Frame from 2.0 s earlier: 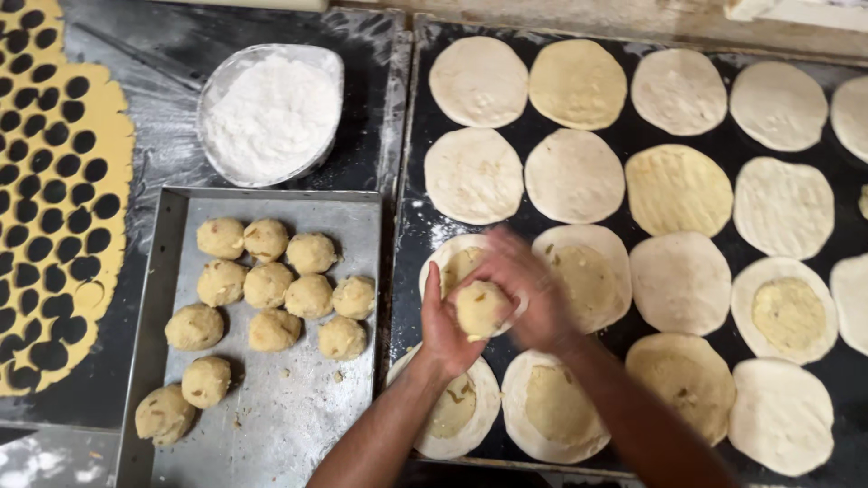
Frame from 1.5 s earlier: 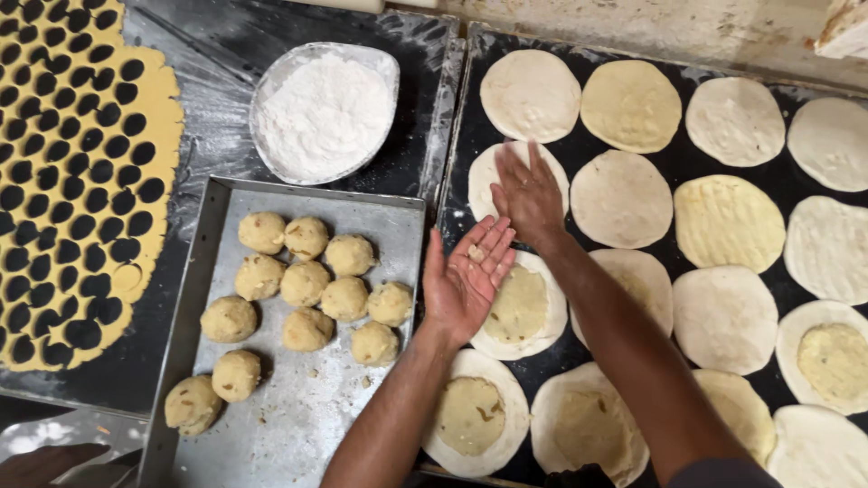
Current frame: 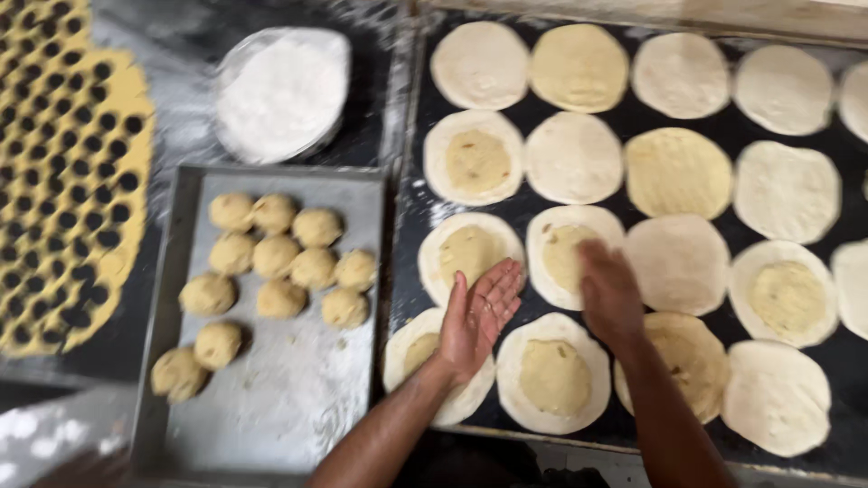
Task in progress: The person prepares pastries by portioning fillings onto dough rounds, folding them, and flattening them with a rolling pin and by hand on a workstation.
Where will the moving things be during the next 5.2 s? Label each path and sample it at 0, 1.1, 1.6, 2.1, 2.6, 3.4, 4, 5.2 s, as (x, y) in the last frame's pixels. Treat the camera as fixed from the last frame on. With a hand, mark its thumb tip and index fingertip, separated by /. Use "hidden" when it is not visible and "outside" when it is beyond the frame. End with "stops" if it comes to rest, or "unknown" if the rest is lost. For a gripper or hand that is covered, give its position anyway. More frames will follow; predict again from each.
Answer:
yellow filling ball: (218, 344) (263, 349) (271, 364) (612, 149) (601, 162) (590, 162) stops
yellow filling ball: (179, 373) hidden hidden (314, 328) (456, 258) (493, 222) (454, 190) (500, 64)
left hand: (456, 273)/(510, 262) (221, 374)/(211, 337) (240, 337)/(236, 335) (288, 300)/(315, 296) (448, 220)/(461, 225) (461, 175)/(512, 168) (408, 145)/(466, 146) (269, 210)/(333, 178)
right hand: (588, 270)/(588, 241) (275, 363)/(256, 332) (262, 370)/(262, 348) (579, 156)/(594, 139) (585, 127)/(604, 90) (563, 123)/(584, 85) (446, 163)/(443, 142) (469, 20)/outside

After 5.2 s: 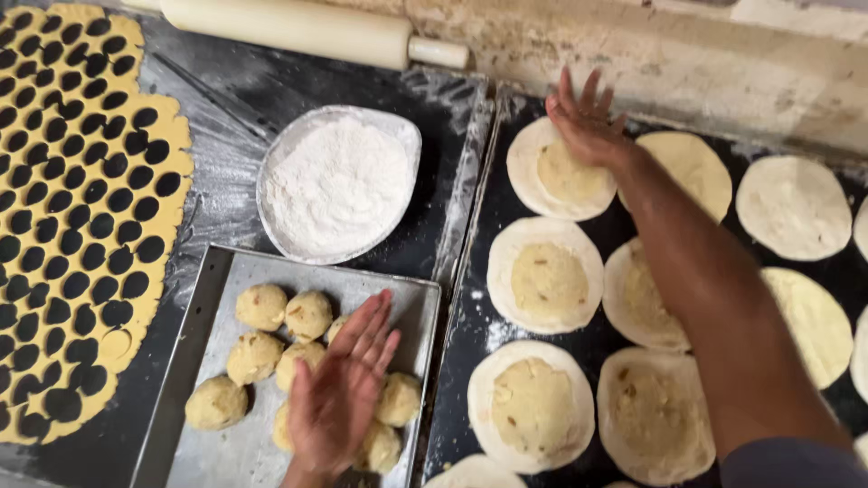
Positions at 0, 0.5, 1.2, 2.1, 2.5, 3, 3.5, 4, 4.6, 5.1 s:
yellow filling ball: (377, 446) (377, 446) hidden (803, 401) (759, 317) (785, 319) stops
yellow filling ball: (285, 426) (285, 426) (301, 436) outside (601, 465) (630, 414) hidden hidden (665, 176) (671, 160)
left hand: (298, 351)/(373, 297) (150, 420)/(213, 348) (313, 462)/(291, 414) (469, 462)/(491, 457) (618, 433)/(626, 426) (646, 371)/(670, 376) (611, 296)/(669, 293) (613, 284)/(570, 230) (601, 268)/(567, 208) (599, 268)/(571, 207)
right hand: (535, 114)/(556, 75) (487, 186)/(493, 159) outside/(334, 441) (812, 389)/(814, 383) (760, 303)/(764, 300) (792, 256)/(834, 214) (675, 357)/(675, 350) (665, 145)/(693, 112) (657, 111)/(683, 65) (706, 90)/(708, 61)

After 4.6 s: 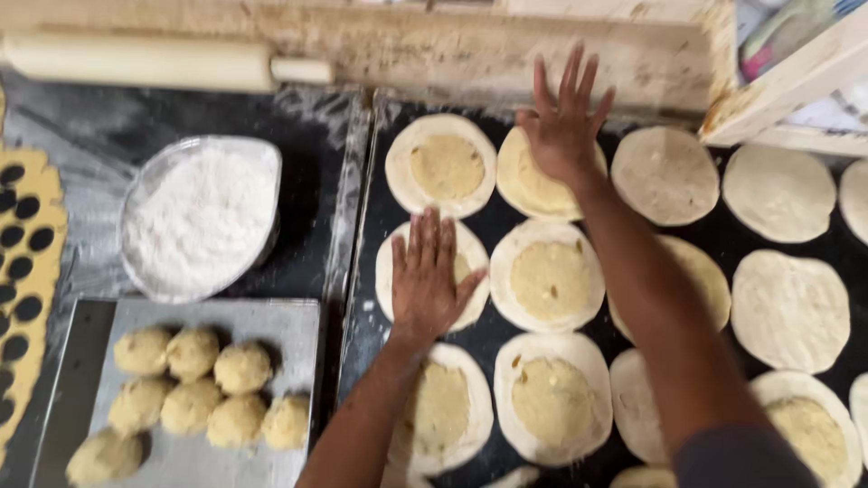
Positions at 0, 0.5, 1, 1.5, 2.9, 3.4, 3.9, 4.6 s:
yellow filling ball: (287, 422) (287, 422) (286, 420) (284, 419) (669, 409) (671, 392) stops
yellow filling ball: (236, 420) (236, 420) (243, 422) (250, 424) outside outside (576, 478) hidden
left hand: (483, 274)/(443, 221) (483, 274)/(450, 220) (289, 379)/(253, 334) (242, 450)/(235, 415) outside outside outside/(617, 480) (688, 410)/(738, 394)
right hand: (515, 119)/(534, 74) (549, 94)/(553, 68) (368, 409)/(364, 366) (283, 446)/(276, 400) (664, 411)/(679, 390) (635, 362)/(651, 307) (642, 348)/(675, 293) (842, 395)/(835, 392)

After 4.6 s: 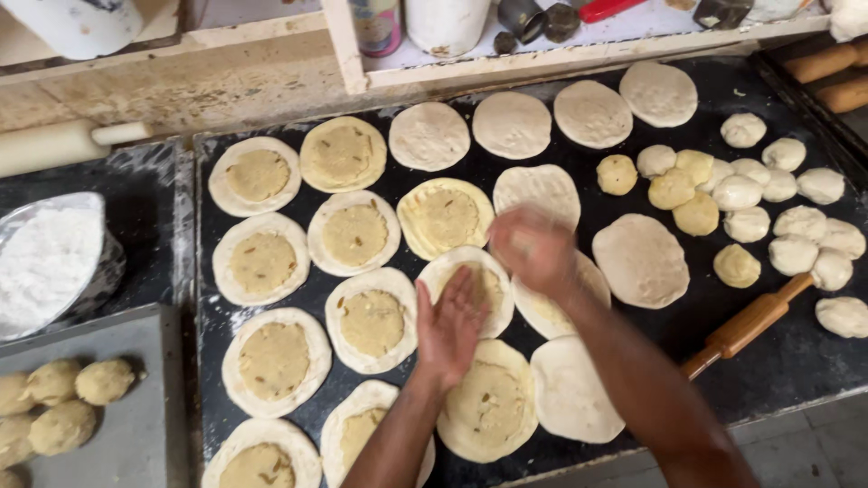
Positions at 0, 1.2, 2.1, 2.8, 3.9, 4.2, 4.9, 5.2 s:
yellow filling ball: (104, 381) (104, 381) (104, 381) (127, 403) (501, 103) (503, 115) (502, 120) (493, 115)
yellow filling ball: outside outside outside hidden (443, 332) (440, 330) (430, 265) (428, 175)
left hand: (415, 286)/(471, 268) (403, 350)/(442, 327) (70, 453)/(45, 438) (24, 470)/(7, 469) (454, 322)/(454, 311) (447, 313)/(446, 305) (399, 236)/(426, 224) (361, 175)/(396, 157)
right hand: (499, 235)/(498, 235) (510, 165)/(524, 135) (162, 380)/(155, 350) (118, 425)/(86, 395) (486, 106)/(490, 86) (472, 103)/(474, 87) (457, 116)/(454, 107) (411, 166)/(410, 167)

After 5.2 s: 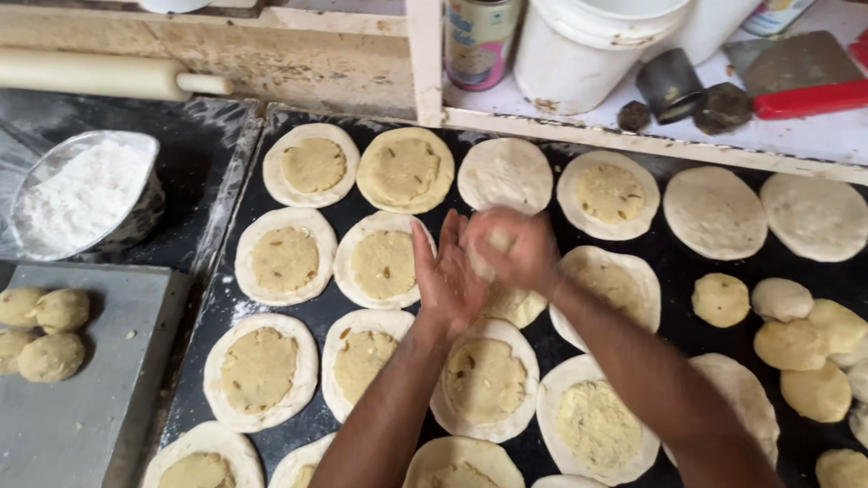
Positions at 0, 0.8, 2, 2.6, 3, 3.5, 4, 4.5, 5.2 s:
yellow filling ball: (488, 249) (478, 165) stops
yellow filling ball: (52, 358) (52, 358) (52, 358) (58, 397) (157, 401) (649, 406) (699, 182) (693, 187) (686, 194)
yellow filling ball: (9, 351) (9, 351) hidden outside (9, 388) (502, 407) (607, 393) (617, 373) (637, 306)
left hand: (411, 229)/(461, 210) (304, 335)/(365, 299) (19, 370)/outside (4, 389)/outside (39, 391)/(32, 366) (506, 406)/(511, 377) (605, 367)/(606, 364) (617, 356)/(616, 348) (582, 260)/(634, 258)
right hand: (471, 237)/(470, 235) (448, 137)/(451, 126) (59, 330)/(1, 308) (46, 412)/(23, 381) (137, 384)/(130, 371) (662, 382)/(653, 376) (682, 192)/(687, 180) (653, 177)/(661, 156) (638, 295)/(628, 259)

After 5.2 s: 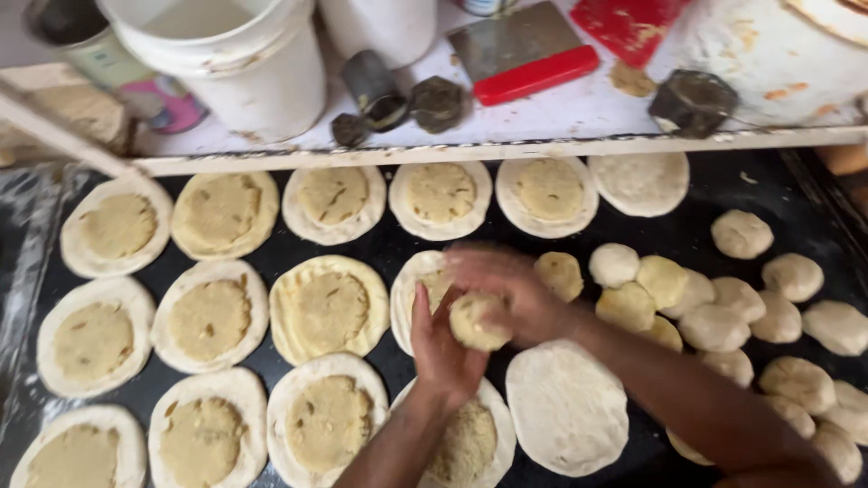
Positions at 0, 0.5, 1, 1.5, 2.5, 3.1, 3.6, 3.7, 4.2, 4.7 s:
yellow filling ball: (480, 320) (559, 236) (626, 165) stops
left hand: (413, 284)/(475, 267) (590, 359)/(575, 319) (620, 416)/(593, 339) (617, 414)/(585, 332) outside outside outside outside outside/(386, 459) outside
right hand: (479, 308)/(461, 273) (622, 150)/(636, 125) (602, 139)/(610, 125) (613, 148)/(619, 138) outside outside outside outside outside (523, 360)/(536, 350)

